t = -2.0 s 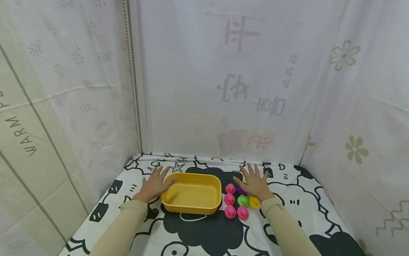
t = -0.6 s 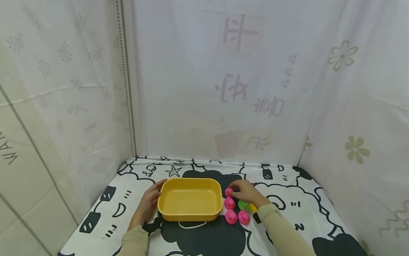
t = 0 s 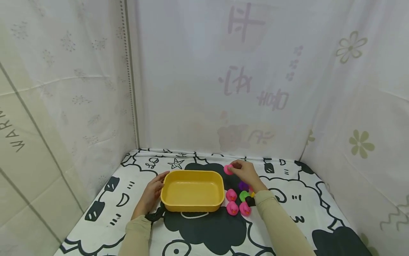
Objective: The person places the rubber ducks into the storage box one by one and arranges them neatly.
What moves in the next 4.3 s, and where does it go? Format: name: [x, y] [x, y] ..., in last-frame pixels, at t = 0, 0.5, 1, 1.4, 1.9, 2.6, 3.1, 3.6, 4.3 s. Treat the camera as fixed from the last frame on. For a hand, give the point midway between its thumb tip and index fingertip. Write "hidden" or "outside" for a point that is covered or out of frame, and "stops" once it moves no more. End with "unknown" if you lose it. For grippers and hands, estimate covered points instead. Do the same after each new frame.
pink rubber duck: [228, 169] [218, 165] [211, 166] [206, 166] [200, 168] [190, 171] [181, 185] [177, 186] [177, 184]
right hand: [224, 168] [214, 164] [207, 164] [202, 164] [195, 167] [186, 170] [175, 183] [171, 186] [181, 170]

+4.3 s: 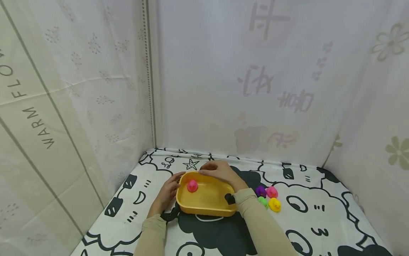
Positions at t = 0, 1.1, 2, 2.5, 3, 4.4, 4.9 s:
purple rubber duck: [260, 191] [259, 191] [259, 191] [260, 188] [257, 185] [236, 176] [220, 173]
right hand: [197, 171] [256, 189] [256, 192] [256, 187] [253, 184] [233, 177] [216, 172]

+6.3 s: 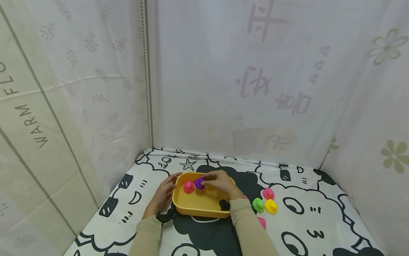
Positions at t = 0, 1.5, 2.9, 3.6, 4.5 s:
right hand: [196, 182] [196, 189] [196, 187] [221, 177] [265, 191]

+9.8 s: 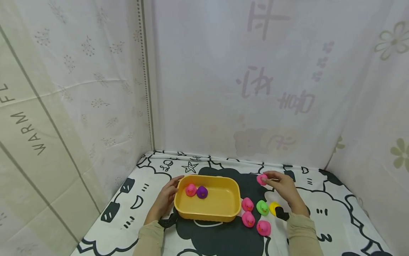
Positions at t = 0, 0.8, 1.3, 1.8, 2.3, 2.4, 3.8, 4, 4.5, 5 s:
pink rubber duck: [262, 179] [252, 175] [240, 175] [223, 183] [216, 189] [217, 191] [214, 193] stops
right hand: [259, 177] [248, 173] [236, 174] [218, 181] [210, 187] [210, 189] [208, 192] [209, 190] [216, 185] [239, 187]

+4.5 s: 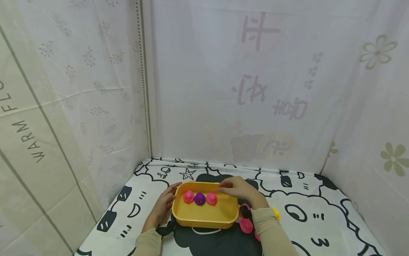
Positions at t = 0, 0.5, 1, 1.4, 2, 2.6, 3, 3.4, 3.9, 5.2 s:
yellow rubber duck: [276, 214] [276, 214] [276, 214] [274, 215] [273, 215] [273, 214] [273, 215] [273, 215] [273, 213] [263, 195]
right hand: [213, 190] [237, 192] [267, 201] [268, 208] [270, 212] [270, 212] [269, 212] [269, 212] [269, 211] [260, 193]

